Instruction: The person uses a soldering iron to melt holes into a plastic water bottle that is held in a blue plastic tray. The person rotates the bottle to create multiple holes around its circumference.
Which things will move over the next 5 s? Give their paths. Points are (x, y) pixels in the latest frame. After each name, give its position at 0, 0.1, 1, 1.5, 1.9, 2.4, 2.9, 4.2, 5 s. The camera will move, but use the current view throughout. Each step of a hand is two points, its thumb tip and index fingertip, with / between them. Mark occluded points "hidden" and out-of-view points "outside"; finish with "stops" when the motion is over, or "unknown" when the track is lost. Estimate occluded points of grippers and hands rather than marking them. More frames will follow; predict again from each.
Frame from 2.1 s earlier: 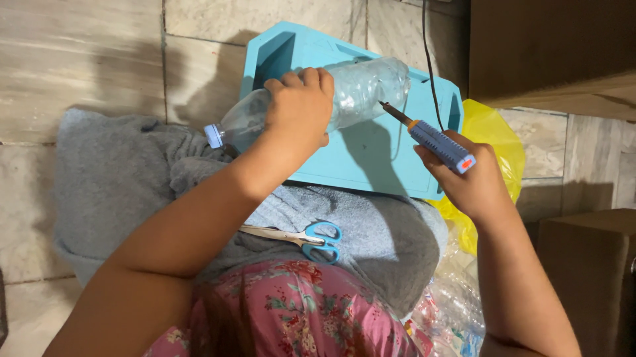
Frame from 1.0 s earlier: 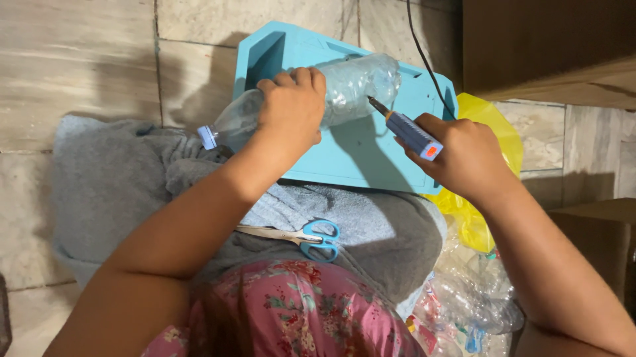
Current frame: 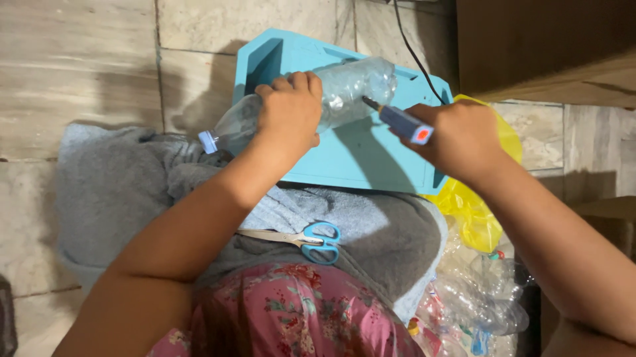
blue soldering iron: (401, 122) (414, 116) (477, 112) (482, 114) (483, 114) (485, 114) (482, 113) (464, 116) (434, 149)
left hand: (308, 136)/(303, 76) (310, 139)/(302, 77) (317, 141)/(306, 78) (314, 141)/(308, 79) (314, 143)/(308, 80) (314, 142)/(309, 80) (312, 144)/(309, 80) (313, 144)/(310, 83) (321, 132)/(307, 81)
right hand: (401, 133)/(408, 118) (409, 134)/(416, 119) (466, 120)/(459, 113) (475, 120)/(465, 110) (478, 118)/(466, 120) (481, 117)/(468, 122) (476, 117)/(463, 128) (453, 125)/(446, 124) (419, 159)/(428, 157)

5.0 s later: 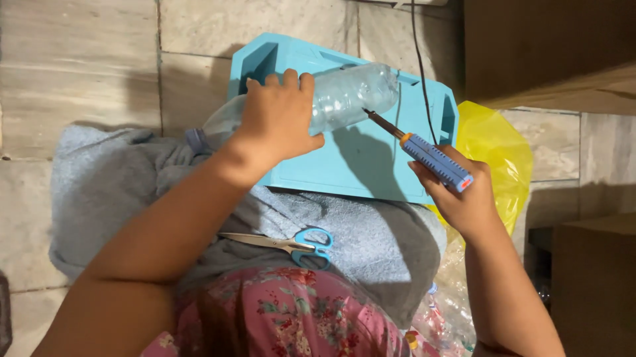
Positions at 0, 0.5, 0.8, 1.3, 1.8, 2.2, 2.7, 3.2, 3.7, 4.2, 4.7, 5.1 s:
blue soldering iron: (429, 158) (421, 158) (419, 155) (413, 143) (409, 133) (399, 135) (384, 138) (465, 127) (450, 136) (426, 139) (409, 143) (400, 141)
right hand: (413, 167)/(423, 166) (407, 169)/(412, 159) (406, 166)/(415, 165) (406, 160)/(409, 152) (400, 149)/(406, 137) (401, 154)/(400, 135) (402, 153)/(399, 132) (449, 140)/(445, 129) (436, 149)/(435, 135) (416, 154)/(426, 142) (408, 158)/(413, 140) (412, 154)/(418, 141)

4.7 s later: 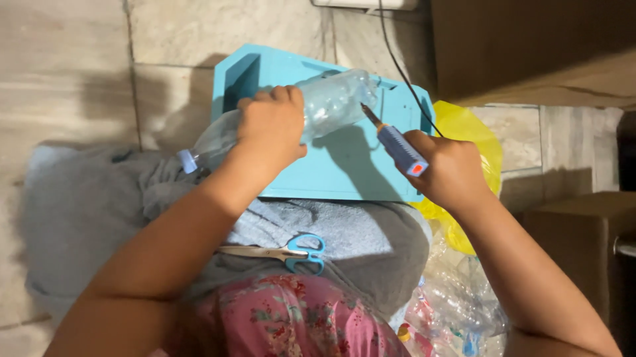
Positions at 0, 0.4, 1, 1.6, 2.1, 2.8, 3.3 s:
blue soldering iron: (397, 147) (389, 146) (382, 139) (405, 125) (462, 170) (393, 177) (392, 176)
right hand: (397, 161)/(402, 144) (401, 158)/(406, 145) (392, 152)/(406, 142) (392, 134)/(407, 134) (447, 175)/(449, 157) (378, 182)/(384, 178) (377, 180)/(380, 179)

